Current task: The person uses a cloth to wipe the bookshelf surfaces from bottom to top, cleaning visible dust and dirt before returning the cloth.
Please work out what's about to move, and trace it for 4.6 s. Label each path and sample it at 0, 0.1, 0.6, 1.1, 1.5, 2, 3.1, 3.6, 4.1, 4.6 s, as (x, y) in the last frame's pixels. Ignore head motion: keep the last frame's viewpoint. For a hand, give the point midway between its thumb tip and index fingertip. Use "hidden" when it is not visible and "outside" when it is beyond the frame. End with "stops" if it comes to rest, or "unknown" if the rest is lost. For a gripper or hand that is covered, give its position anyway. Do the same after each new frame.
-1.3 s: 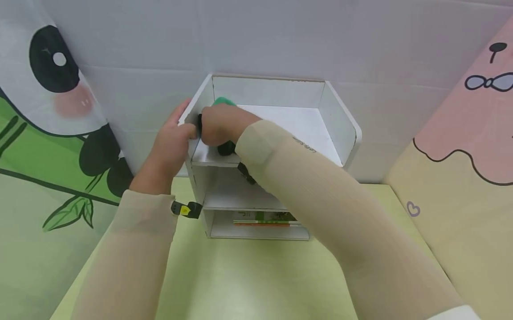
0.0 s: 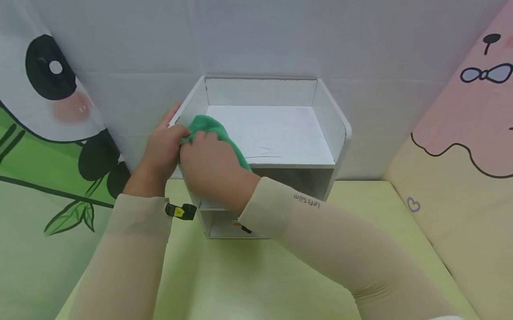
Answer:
green cloth with black trim: hidden (215, 129) (240, 123) (270, 120) (296, 118) (312, 121) (310, 163) (305, 227) (278, 241) (258, 241)

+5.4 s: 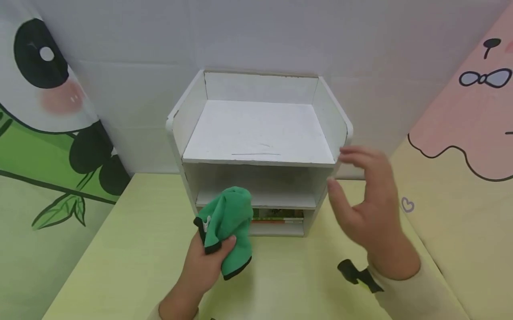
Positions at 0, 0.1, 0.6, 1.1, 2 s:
green cloth with black trim: (228, 224) (222, 217) (175, 149) (170, 75) (198, 70)
left hand: (224, 222) (216, 215) (158, 154) (146, 84) (184, 70)
right hand: (323, 167) (332, 138) (328, 110) stops

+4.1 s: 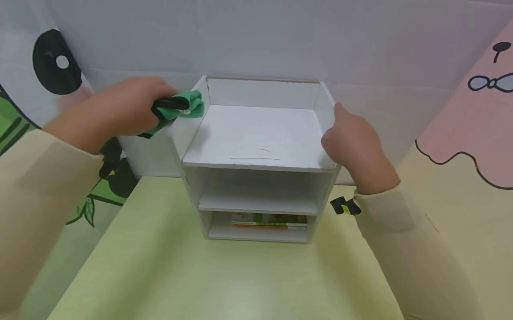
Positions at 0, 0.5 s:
green cloth with black trim: (178, 108) (173, 119)
left hand: (164, 111) (154, 124)

